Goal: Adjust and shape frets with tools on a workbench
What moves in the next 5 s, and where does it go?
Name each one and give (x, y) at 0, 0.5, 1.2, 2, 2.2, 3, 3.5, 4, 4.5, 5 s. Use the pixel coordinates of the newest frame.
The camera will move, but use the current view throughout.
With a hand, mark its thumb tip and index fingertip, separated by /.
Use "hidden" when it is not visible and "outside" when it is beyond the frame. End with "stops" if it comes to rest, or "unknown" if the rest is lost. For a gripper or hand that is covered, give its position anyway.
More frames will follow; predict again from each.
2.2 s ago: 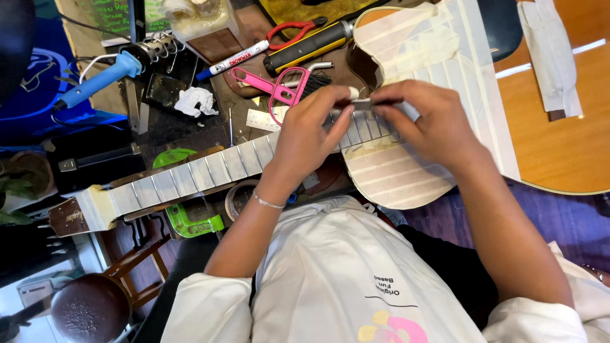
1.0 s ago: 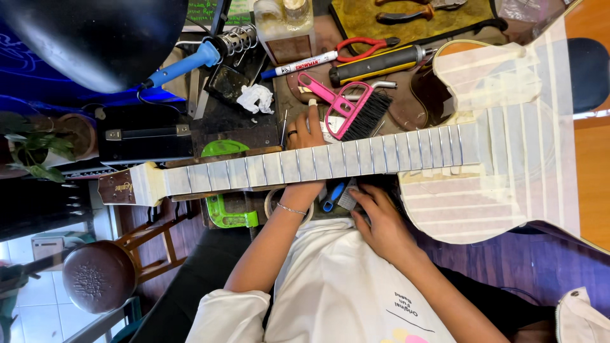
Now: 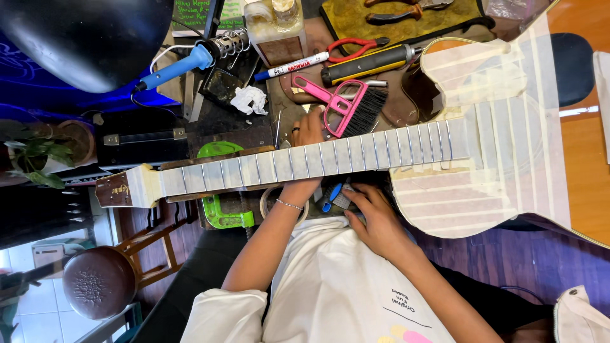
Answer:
thin steel straightedge blade: hidden (330, 186) (405, 127) (403, 128) (403, 128) (402, 129) (405, 132) (405, 144) stops
left hand: (335, 141)/(321, 109) (328, 192)/(320, 191) (390, 131)/(395, 122) (383, 133)/(388, 138) (382, 133)/(389, 138) (380, 134)/(386, 139) (383, 137)/(390, 141) (383, 149)/(390, 151) stops
right hand: (348, 212)/(343, 191) (350, 216)/(344, 194) (419, 126)/(413, 117) (416, 126)/(414, 118) (417, 127)/(415, 121) (416, 128)/(416, 125) (417, 132)/(417, 127) (419, 145)/(418, 141) stops

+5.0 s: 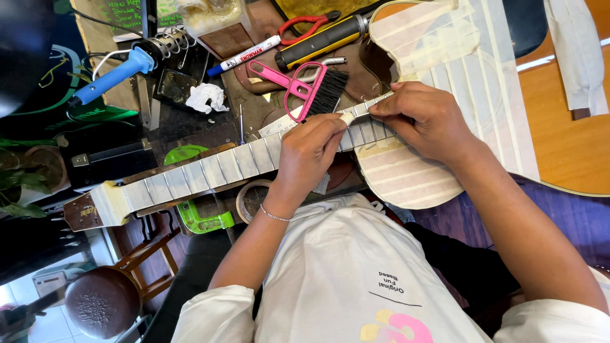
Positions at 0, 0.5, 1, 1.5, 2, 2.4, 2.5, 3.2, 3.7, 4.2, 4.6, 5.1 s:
thin steel straightedge blade: (361, 118) (361, 118) (363, 121) (366, 137) (367, 138) (367, 137) (366, 138) (369, 143) (370, 142) (369, 142) (370, 139) (374, 94)
left hand: (343, 127)/(347, 129) (343, 127)/(347, 129) (344, 130)/(349, 133) (348, 144)/(351, 145) (350, 143)/(348, 152) (350, 143)/(346, 153) (351, 142)/(346, 153) (352, 152)/(350, 161) (350, 152)/(348, 160) (354, 150)/(347, 161) (353, 148)/(349, 155) (358, 104)/(361, 96)
right hand: (377, 116)/(374, 113) (378, 116)/(375, 113) (378, 118)/(376, 112) (378, 135)/(380, 129) (378, 133)/(381, 132) (379, 133)/(381, 132) (379, 133)/(380, 131) (382, 139)/(383, 138) (382, 140)/(383, 138) (381, 139)/(382, 138) (381, 139)/(383, 135) (388, 92)/(387, 84)

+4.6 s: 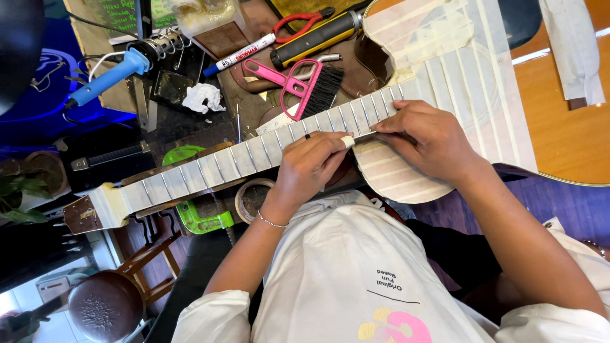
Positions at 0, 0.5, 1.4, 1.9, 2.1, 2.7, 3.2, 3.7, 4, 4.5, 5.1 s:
thin steel straightedge blade: (365, 135) (368, 90) (365, 94) (367, 98) (369, 107) (373, 111) (373, 110) (377, 129) stops
left hand: (349, 144)/(345, 151) (352, 100)/(355, 92) (345, 103)/(348, 106) (347, 108)/(350, 106) (350, 116)/(355, 117) (352, 122)/(357, 121) (353, 121)/(357, 123) (357, 138)/(361, 140) stops
right hand: (377, 134)/(378, 130) (382, 88)/(381, 80) (379, 92)/(379, 86) (379, 96)/(378, 88) (383, 104)/(381, 99) (386, 109)/(387, 106) (386, 109)/(388, 106) (389, 127)/(386, 124) (388, 130)/(387, 127) stops

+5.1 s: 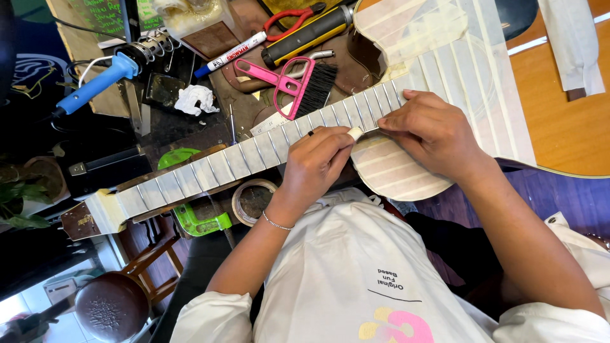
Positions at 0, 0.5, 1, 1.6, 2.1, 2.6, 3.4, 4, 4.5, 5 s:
thin steel straightedge blade: (370, 132) (370, 132) (380, 129) (383, 128) (383, 127) (376, 112) (378, 112) (377, 111) (375, 103) (370, 98)
left hand: (350, 140)/(353, 145) (351, 142)/(352, 145) (361, 137)/(363, 140) (364, 139)/(364, 143) (363, 137)/(363, 142) (357, 122)/(360, 127) (358, 123)/(360, 126) (358, 123)/(361, 127) (354, 115)/(358, 118) (350, 107)/(357, 108)
right hand: (382, 129)/(380, 127) (381, 129)/(380, 128) (392, 125)/(389, 122) (393, 126)/(392, 124) (393, 126)/(393, 122) (389, 109)/(392, 106) (390, 108)/(392, 107) (391, 108)/(393, 107) (389, 98)/(388, 93) (386, 94)/(389, 89)

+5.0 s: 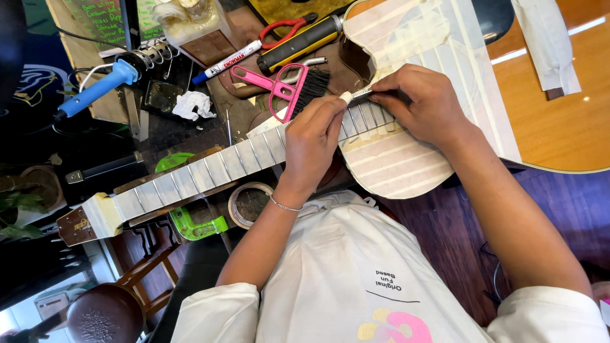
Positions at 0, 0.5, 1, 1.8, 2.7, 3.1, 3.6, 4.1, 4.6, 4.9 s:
thin steel straightedge blade: (360, 97) (361, 95) (360, 96) (361, 94) (357, 86) (357, 87) (368, 83) stops
left hand: (341, 107)/(348, 106) (341, 108)/(344, 107) (338, 109)/(343, 112) (341, 103)/(343, 105) (336, 99)/(341, 100) (336, 100)/(340, 102) (350, 94)/(351, 98) stops
right hand: (375, 94)/(377, 89) (373, 95)/(379, 89) (374, 95)/(378, 90) (373, 92)/(377, 86) (370, 87)/(374, 78) (369, 87)/(375, 79) (382, 81)/(384, 73) stops

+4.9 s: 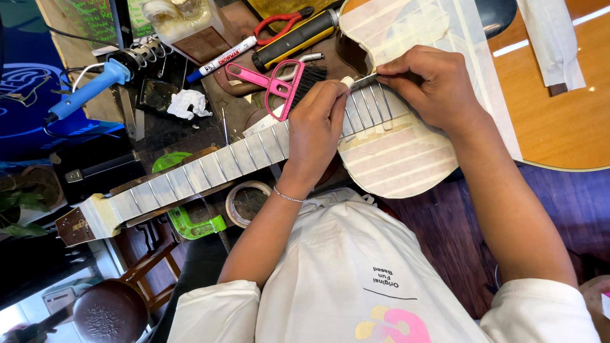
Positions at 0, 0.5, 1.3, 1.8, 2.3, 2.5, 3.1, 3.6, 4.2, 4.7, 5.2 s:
thin steel straightedge blade: (364, 81) (364, 81) (362, 82) (364, 90) (372, 106) (372, 106) (377, 109) (381, 120) (394, 118) stops
left hand: (342, 93)/(345, 99) (341, 93)/(345, 98) (341, 95)/(343, 101) (345, 101)/(346, 105) (353, 117)/(354, 123) (353, 116)/(354, 123) (359, 121)/(357, 127) (363, 130)/(359, 136) (376, 128)/(371, 134) stops
right hand: (380, 79)/(383, 72) (380, 79)/(383, 73) (378, 80)/(382, 73) (378, 86)/(381, 78) (386, 103)/(387, 99) (386, 103)/(386, 99) (389, 108)/(390, 102) (391, 117)/(391, 116) (404, 115)/(406, 112) stops

